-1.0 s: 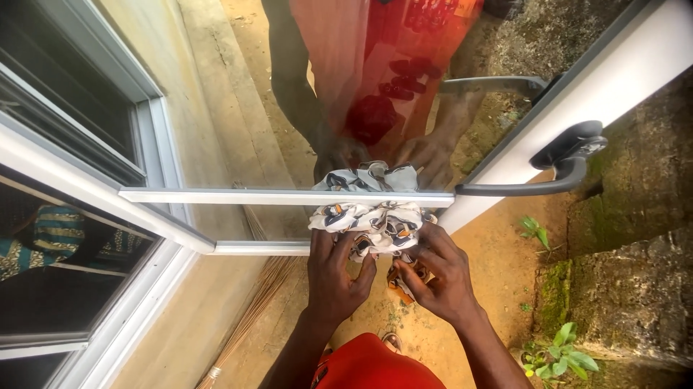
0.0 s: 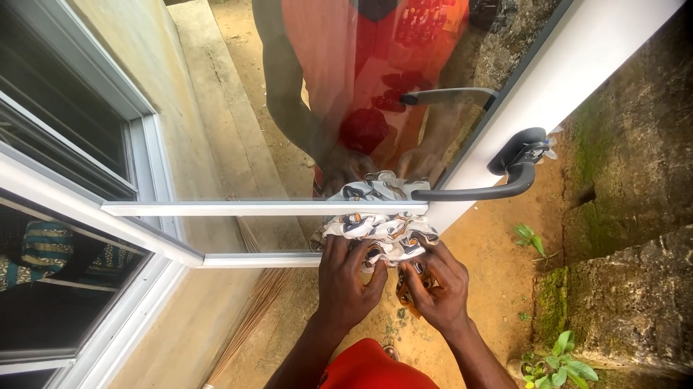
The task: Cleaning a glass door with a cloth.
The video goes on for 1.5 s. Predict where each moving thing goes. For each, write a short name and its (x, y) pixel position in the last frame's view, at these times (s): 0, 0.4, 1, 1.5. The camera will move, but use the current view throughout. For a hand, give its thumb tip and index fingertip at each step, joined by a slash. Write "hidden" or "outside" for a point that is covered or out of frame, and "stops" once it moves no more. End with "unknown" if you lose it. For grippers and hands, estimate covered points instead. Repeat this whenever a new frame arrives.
white patterned cloth: (381, 236) (379, 236) (372, 243) (372, 247)
left hand: (381, 264)/(370, 239) (380, 265)/(370, 242) (376, 271)/(368, 250) (374, 275)/(365, 257)
right hand: (402, 266)/(407, 258) (398, 265)/(414, 239) (394, 271)/(405, 245) (393, 273)/(401, 248)

